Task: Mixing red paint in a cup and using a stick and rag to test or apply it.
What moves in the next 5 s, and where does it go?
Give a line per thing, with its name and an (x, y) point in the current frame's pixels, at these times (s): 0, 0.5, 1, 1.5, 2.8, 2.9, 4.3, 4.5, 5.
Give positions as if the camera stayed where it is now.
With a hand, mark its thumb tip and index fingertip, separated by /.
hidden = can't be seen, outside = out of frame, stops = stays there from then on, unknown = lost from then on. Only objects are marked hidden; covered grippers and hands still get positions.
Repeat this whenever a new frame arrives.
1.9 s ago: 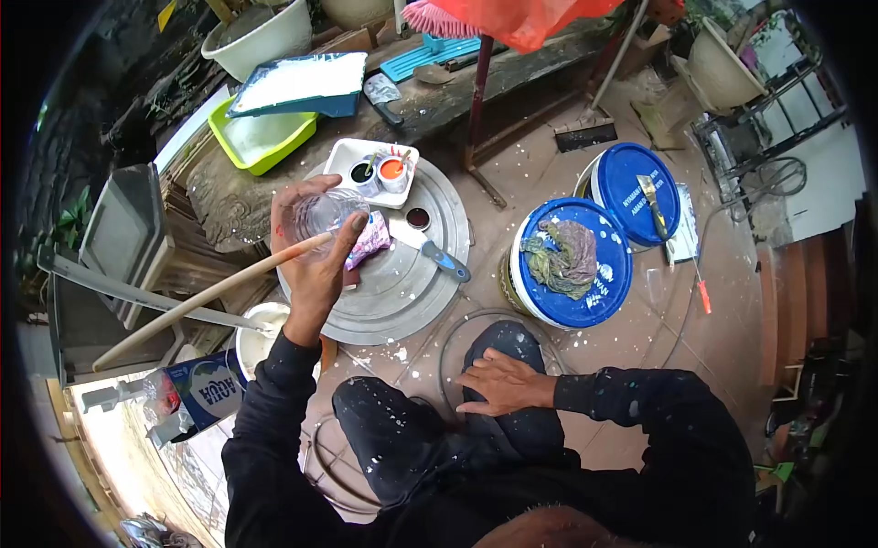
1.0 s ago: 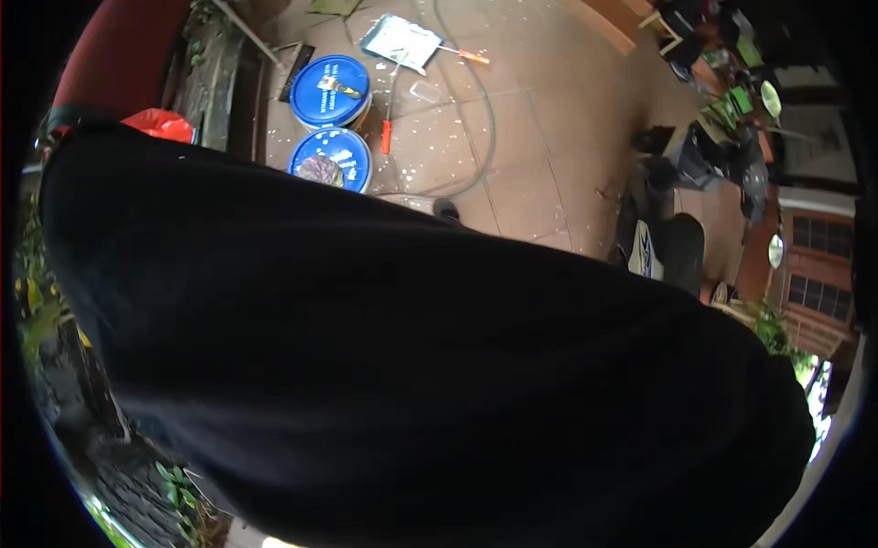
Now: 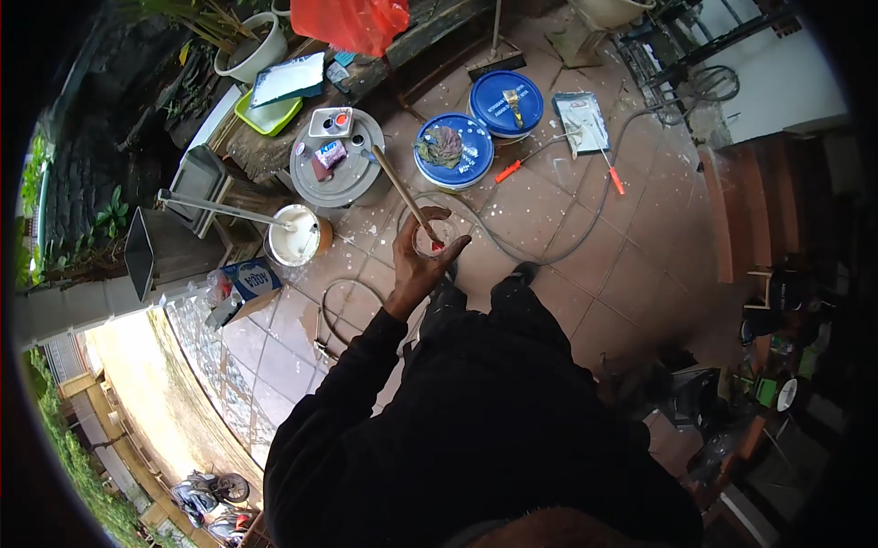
clear plastic cup: (432, 238) (596, 241) (725, 234) (766, 222) (815, 289) (816, 290) (815, 343) (817, 347) (811, 343)
long wooden stick brush with red tip: (406, 197) (589, 187) (728, 199) (766, 189) (822, 269) (822, 270) (824, 340) stops
left hand: (466, 240)/(444, 215) (614, 251)/(610, 225) (729, 252)/(733, 227) (767, 237)/(770, 221) (813, 297)/(817, 290) (813, 299)/(817, 291) (816, 343)/(818, 337) stops
right hand: (587, 375)/(587, 372) (580, 366)/(581, 366) (661, 308)/(660, 307) (680, 326)/(676, 328) (736, 369)/(732, 372) (735, 370)/(731, 373) (778, 356)/(777, 355) (779, 349)/(778, 348) (773, 342)/(773, 344)

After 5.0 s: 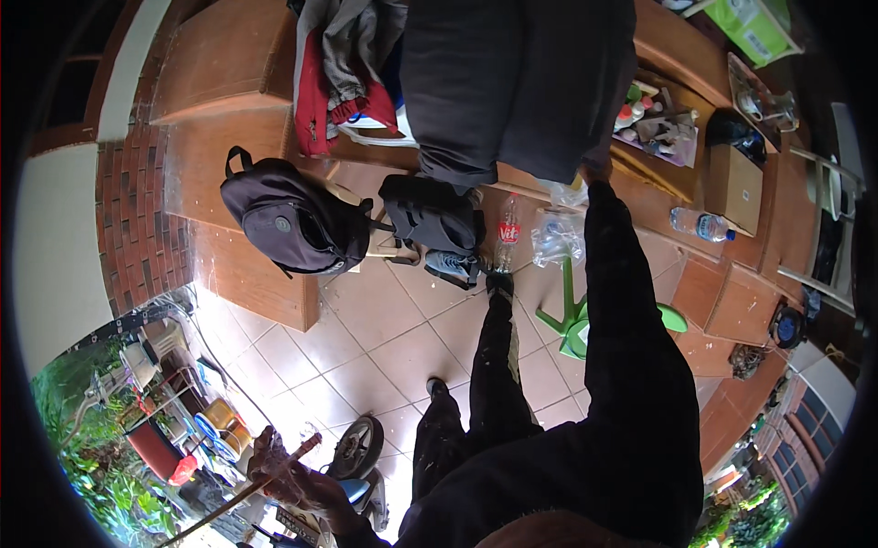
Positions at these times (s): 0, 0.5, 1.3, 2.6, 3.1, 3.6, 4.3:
clear plastic cup: (291, 445) (276, 455) (240, 506) (204, 498) (210, 503) (231, 514) (237, 521)
long wooden stick brush with red tip: (244, 496) (245, 515) outside (182, 517) (190, 514) (214, 524) (227, 532)
plastic bottle with yellow label: hidden hidden hidden (215, 379) (218, 407) (212, 437) (263, 472)
left hand: (286, 466)/(261, 453) (275, 478)/(257, 467) (232, 496)/(231, 498) (199, 491)/(203, 499) (207, 498)/(210, 506) (230, 511)/(231, 517) (237, 519)/(236, 522)
right hand: (573, 149)/(588, 141) (631, 154)/(640, 152) (393, 329)/(407, 312) (214, 381)/(208, 370) (217, 410)/(211, 399) (213, 439)/(208, 434) (261, 473)/(257, 465)

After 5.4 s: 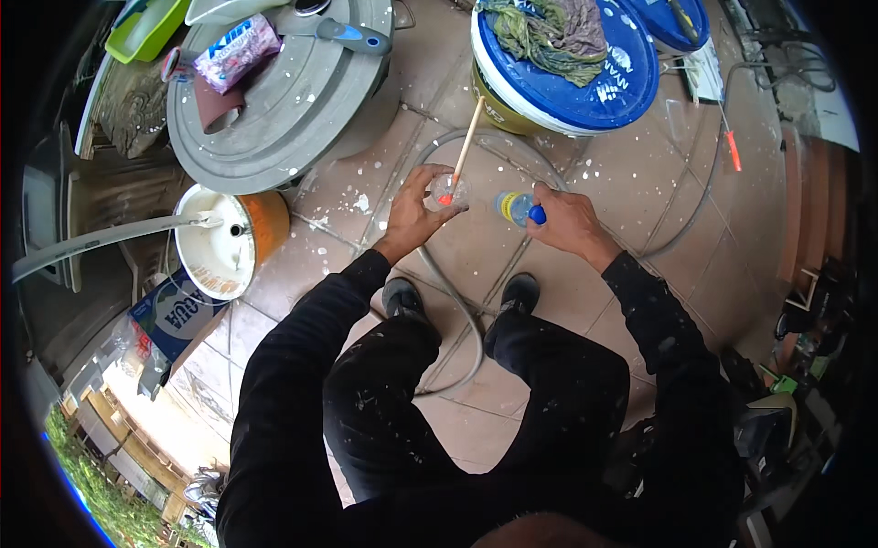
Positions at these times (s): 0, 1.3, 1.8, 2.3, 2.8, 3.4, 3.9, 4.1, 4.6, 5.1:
clear plastic cup: (446, 193) (471, 151) (478, 158) stops
long wooden stick brush with red tip: (465, 148) (478, 171) (490, 180) (490, 180) (490, 180) (490, 180) (490, 180) (490, 180) (490, 180) (485, 166)
plastic bottle with yellow label: (516, 208) (505, 183) (503, 180) (504, 191) (505, 184) (505, 182) (506, 182) (513, 183) (526, 187) (532, 190)
blue bottle cap: (538, 214) (517, 183) (513, 175) (514, 174) (518, 171) (514, 168) (501, 148) (463, 152) (486, 228) (486, 228)
left hand: (463, 207)/(449, 172) (481, 160)/(464, 124) (480, 154)/(456, 132) (515, 183)/(525, 170) (517, 176)/(508, 167) (522, 173)/(521, 158) (506, 147)/(501, 134) (468, 144)/(458, 129) (488, 122)/(444, 96) (483, 123)/(464, 100)
right hand: (534, 221)/(543, 200) (500, 190)/(522, 168) (489, 188)/(516, 161) (492, 200)/(508, 162) (487, 188)/(517, 165) (486, 186)/(518, 166) (488, 186)/(521, 165) (495, 184)/(529, 164) (510, 187)/(541, 167) (515, 190)/(546, 170)

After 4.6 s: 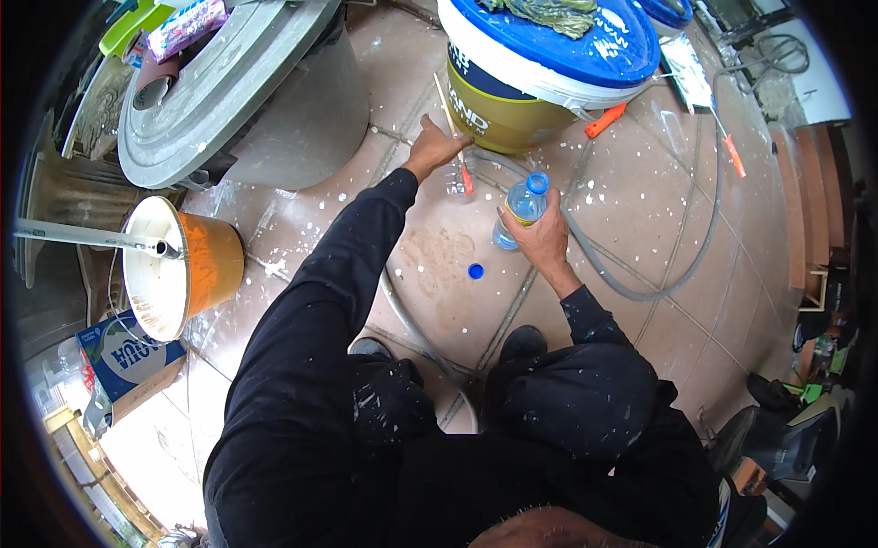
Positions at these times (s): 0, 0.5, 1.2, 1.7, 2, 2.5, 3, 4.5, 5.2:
clear plastic cup: (460, 179) (460, 179) (453, 204) (459, 212) stops
long wooden stick brush with red tip: (454, 133) (456, 127) (461, 188) (468, 196) (473, 190) (482, 181) (486, 178) (483, 168) (482, 168)
plastic bottle with yellow label: (521, 211) (533, 208) (515, 240) (485, 261) (483, 259) (485, 254) (486, 251) (524, 209) (525, 216)
left hand: (471, 143)/(420, 120) (465, 147)/(444, 127) (464, 218)/(456, 182) (468, 228)/(471, 189) (469, 229)/(472, 190) (470, 229)/(475, 192) (468, 228)/(475, 192) (471, 230)/(466, 183) (460, 243)/(446, 179)
right hand: (501, 212)/(538, 186) (508, 216)/(543, 190) (505, 222)/(534, 187) (500, 246)/(516, 214) (505, 247)/(516, 216) (512, 252)/(517, 216) (515, 252)/(517, 215) (513, 201)/(547, 169) (475, 277)/(477, 259)

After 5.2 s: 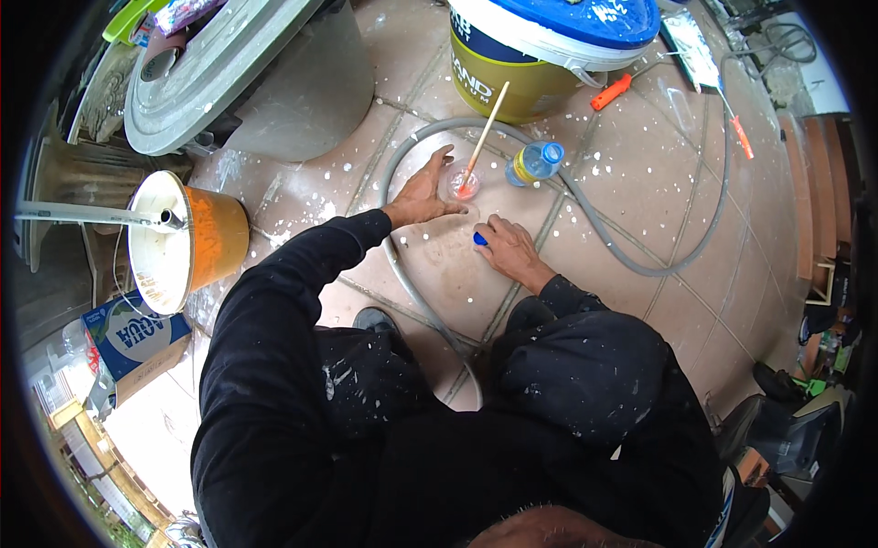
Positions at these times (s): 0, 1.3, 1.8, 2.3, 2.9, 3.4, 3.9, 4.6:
long wooden stick brush with red tip: (484, 134) (484, 134) (484, 134) (484, 134) (488, 131) (466, 165) (464, 181) (462, 177)
blue bottle cap: (480, 238) (562, 147) (552, 152) stops
right hand: (481, 246)/(483, 228) (558, 157)/(570, 137) (559, 163)/(561, 138) (543, 155)/(567, 148) (532, 119)/(560, 99) (468, 157)/(476, 153) (464, 182)/(470, 172) (466, 185)/(467, 171)

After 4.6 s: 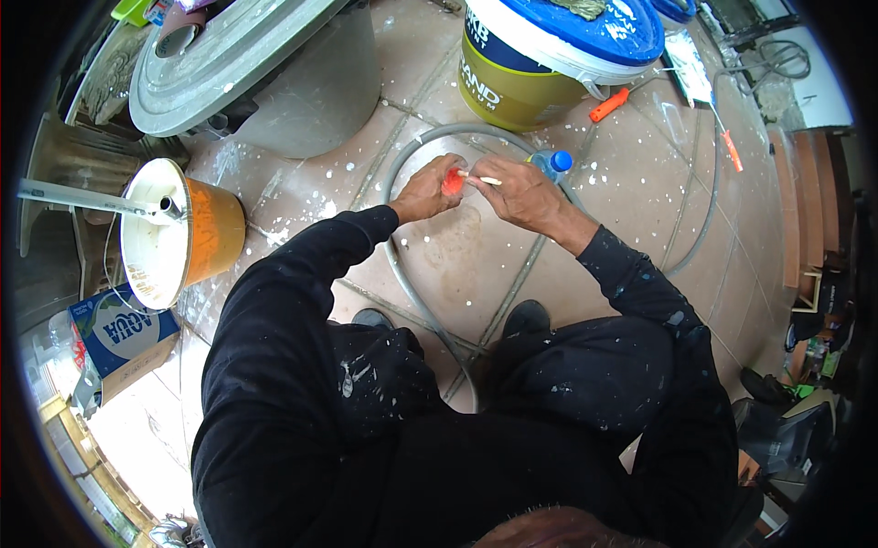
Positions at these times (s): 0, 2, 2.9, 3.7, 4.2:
long wooden stick brush with red tip: (475, 178) (480, 175) (485, 180) (498, 143) (472, 170)
right hand: (475, 187)/(476, 174) (479, 176)/(481, 173) (483, 180)/(491, 180) (487, 144)/(498, 142) (465, 173)/(471, 163)

